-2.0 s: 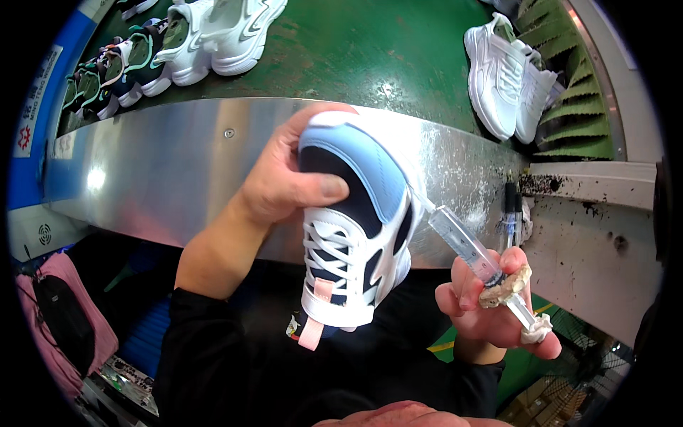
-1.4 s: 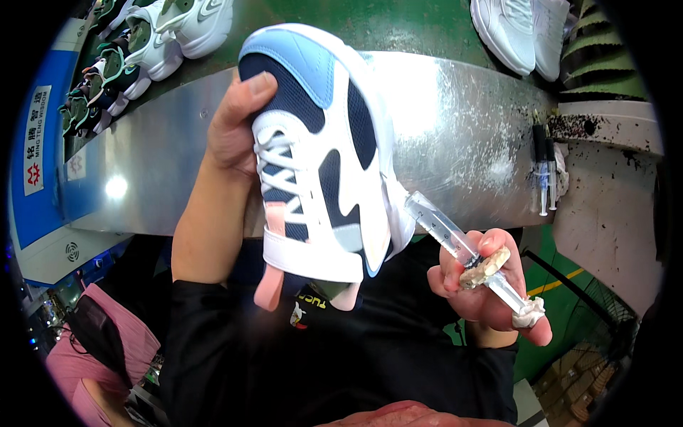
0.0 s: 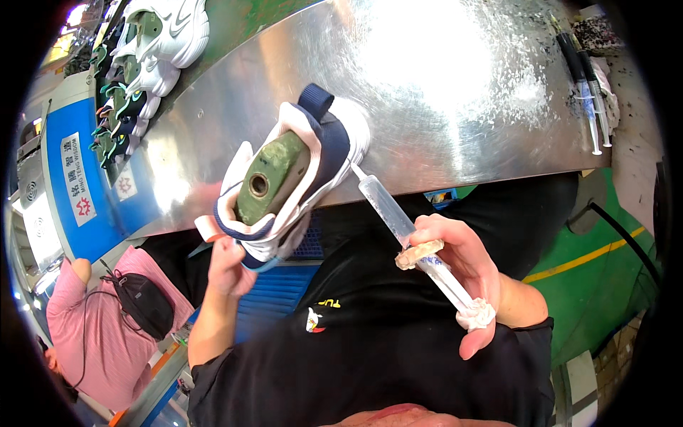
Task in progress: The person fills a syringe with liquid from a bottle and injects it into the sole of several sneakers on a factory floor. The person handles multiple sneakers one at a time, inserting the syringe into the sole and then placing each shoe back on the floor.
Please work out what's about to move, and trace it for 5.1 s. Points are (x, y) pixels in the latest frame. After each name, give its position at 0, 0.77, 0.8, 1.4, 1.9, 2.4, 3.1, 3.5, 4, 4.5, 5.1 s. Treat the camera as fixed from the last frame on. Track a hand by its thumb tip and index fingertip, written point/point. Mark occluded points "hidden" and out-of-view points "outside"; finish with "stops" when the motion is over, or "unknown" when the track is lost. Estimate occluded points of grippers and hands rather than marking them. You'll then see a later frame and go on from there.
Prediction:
clear syringe with taped grip: (408, 235) (422, 312) (427, 316) (507, 351) (486, 322) (478, 300) (518, 188) (535, 173) (536, 192) (546, 207) (587, 208)
navy, light blue and white sneaker: (293, 176) (301, 189) (303, 187) (352, 167) (359, 142) (355, 119) outside outside stops
white sneaker with strap: (174, 30) (174, 30) (174, 30) (174, 30) (174, 30) (174, 30) (174, 30) (174, 30) (192, 25) (270, 88) (194, 142)
left hand: (240, 247)/(250, 209) (339, 287)/(368, 232) (342, 286)/(371, 231) (413, 234)/(446, 190) (438, 210)/(461, 171) (436, 195)/(471, 164) outside (180, 56)/(157, 58) (170, 48)/(150, 36) (216, 102)/(205, 64) (151, 97)/(167, 30)
right hand: (465, 369)/(423, 230) outside/(428, 319) outside/(435, 326) outside/(502, 390) (418, 408)/(462, 355) (418, 377)/(461, 339) (493, 276)/(513, 205) (547, 252)/(535, 190) (530, 276)/(531, 206) (507, 293)/(554, 185) unknown

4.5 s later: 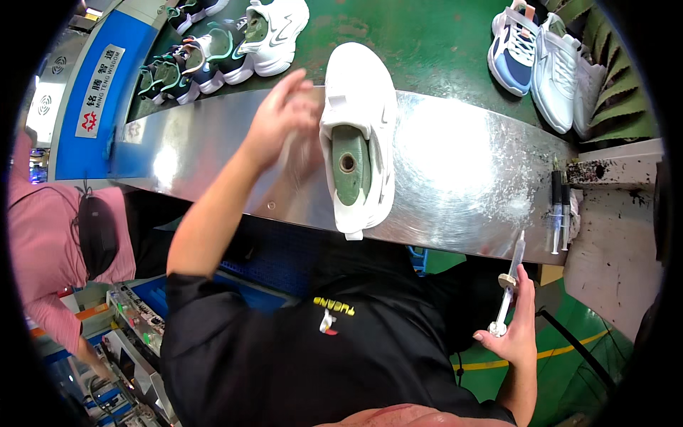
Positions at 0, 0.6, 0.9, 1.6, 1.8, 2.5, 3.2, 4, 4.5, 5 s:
clear syringe with taped grip: (510, 280) (538, 252) (522, 217) (478, 187) (492, 202) (463, 229) (450, 284) (427, 268) (418, 263) (413, 301)
white sneaker with strap: (359, 133) (364, 155) (355, 170) (348, 180) (351, 172) (350, 154) (350, 177) (306, 189) (325, 212) (339, 212)
left hand: (312, 118)/(311, 80) (322, 90)/(346, 50) (314, 144)/(329, 59) (301, 167)/(332, 72) (304, 149)/(324, 62) (290, 84)/(333, 72) (303, 62)/(347, 58) (225, 162)/(241, 149) (268, 282)/(296, 247) (319, 303)/(355, 267)
right hand: (471, 336)/(519, 267) (577, 391)/(560, 231) unknown

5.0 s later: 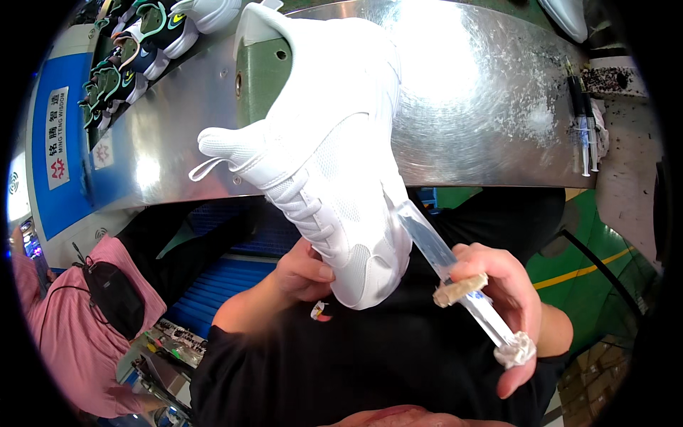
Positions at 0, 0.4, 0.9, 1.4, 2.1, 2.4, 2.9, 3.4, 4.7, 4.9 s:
clear syringe with taped grip: (446, 267) (506, 339) (537, 335) (515, 311) (526, 315) (551, 222) (520, 176) (446, 117) (491, 187) (501, 201)
white sneaker with strap: (326, 160) (360, 156) (413, 144) (424, 115) (407, 103) (368, 149) hidden hidden hidden hidden
left hand: (327, 278)/(361, 222) (390, 263)/(429, 225) (465, 222)/(495, 187) (489, 197)/(514, 173) (484, 213)/(509, 185) (420, 265)/(449, 233) unknown
right hand: (501, 410)/(460, 261) outside/(516, 365) outside/(539, 360) (445, 388)/(500, 337) (446, 365)/(518, 330) (525, 298)/(567, 208) (600, 366)/(549, 160) (567, 345)/(460, 90) (621, 357)/(510, 175) unknown

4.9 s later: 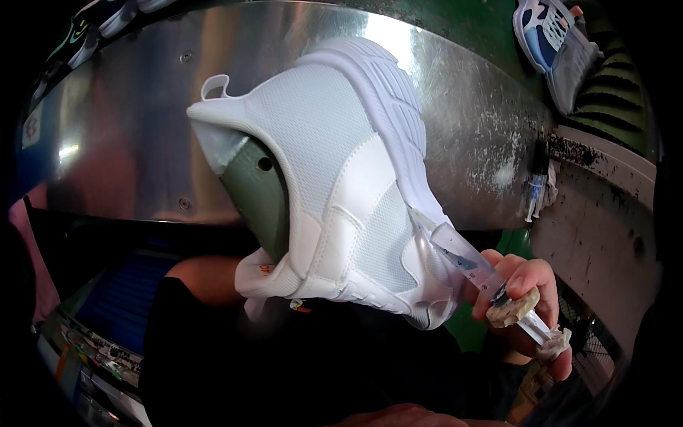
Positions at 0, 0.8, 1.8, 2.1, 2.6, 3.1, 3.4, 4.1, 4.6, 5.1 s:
clear syringe with taped grip: (489, 280) (497, 309) (500, 246) (509, 256) (503, 241) (514, 219) (506, 230) (491, 182) (492, 196) (492, 198)
white sneaker with strap: hidden (333, 192) (305, 115) (310, 122) (323, 119) (310, 97) (308, 82) (202, 27) (218, 41) (235, 52)
right hand: (565, 381)/(508, 280) (555, 398)/(515, 312) (487, 314)/(504, 231) (540, 331)/(517, 242) (566, 310)/(532, 232) (521, 309)/(520, 204) (534, 328)/(517, 218) (589, 326)/(529, 188) (590, 330)/(532, 202) (582, 334)/(527, 205)

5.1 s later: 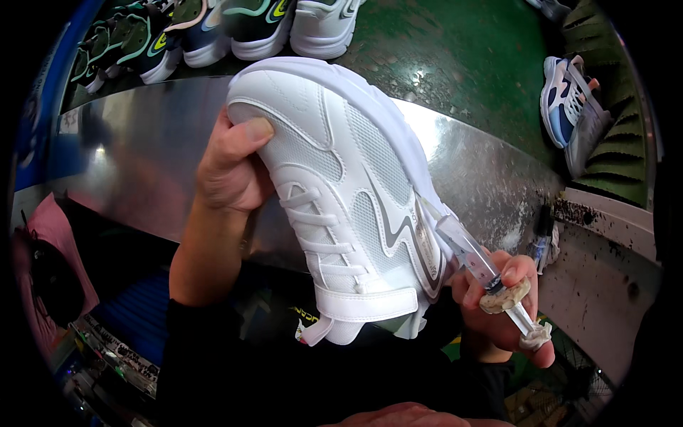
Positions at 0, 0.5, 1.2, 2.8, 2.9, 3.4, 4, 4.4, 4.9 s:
clear syringe with taped grip: (486, 270) (542, 263) (512, 257) (502, 302) (509, 308) (552, 331) (543, 324) (532, 316) (495, 308)
white sneaker with strap: (344, 200) (379, 215) (559, 95) (557, 101) stops
white sneaker with strap: (324, 26) (324, 26) (324, 26) (384, 147) (405, 174) (414, 274) (407, 298) (409, 263) (385, 228)
left hand: (261, 129)/(292, 88) (239, 158)/(250, 120) (527, 99)/(512, 101) (394, 73)/(364, 65) (434, 94)/(401, 63) (408, 255)/(437, 139) (408, 304)/(445, 176) (401, 241)/(418, 117) (369, 155)/(393, 100)
right hand: (553, 373)/(509, 277) (524, 329)/(553, 246) (463, 304)/(517, 261) (493, 354)/(520, 274) (505, 375)/(519, 285) (582, 412)/(582, 343) unknown

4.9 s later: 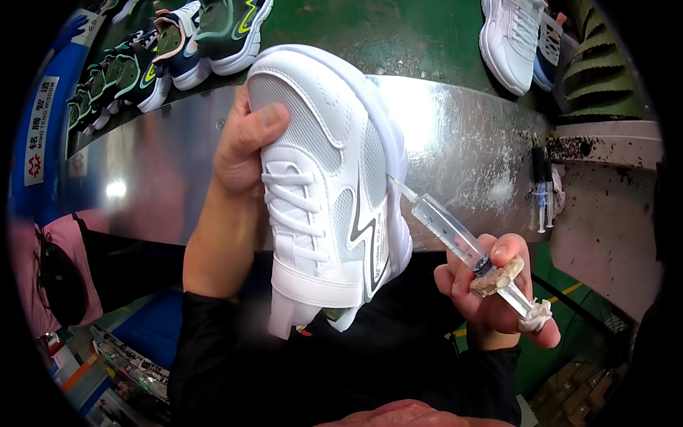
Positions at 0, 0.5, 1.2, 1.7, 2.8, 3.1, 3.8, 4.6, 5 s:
clear syringe with taped grip: (470, 252) (454, 278) (439, 303) (425, 290) (410, 296) (407, 300) (411, 329) (483, 370) (470, 359)
white sneaker with strap: (329, 187) (335, 190) (340, 208) (282, 203) (309, 232) (307, 230) (307, 233) (367, 231) (385, 222)
left hand: (275, 115)/(299, 70) (268, 90)/(313, 73) (273, 81)/(330, 76) (185, 171)/(202, 154) (302, 330)/(317, 273) (307, 329)/(329, 276) (322, 332)/(349, 278) (414, 299)/(442, 271) (436, 280)/(455, 254)
right hand: (559, 348)/(503, 244) (526, 366)/(479, 280) (504, 373)/(456, 308) (475, 379)/(436, 295) (447, 400)/(420, 306) (447, 402)/(416, 311) (464, 414)/(422, 340) outside/(482, 392) outside/(459, 377)

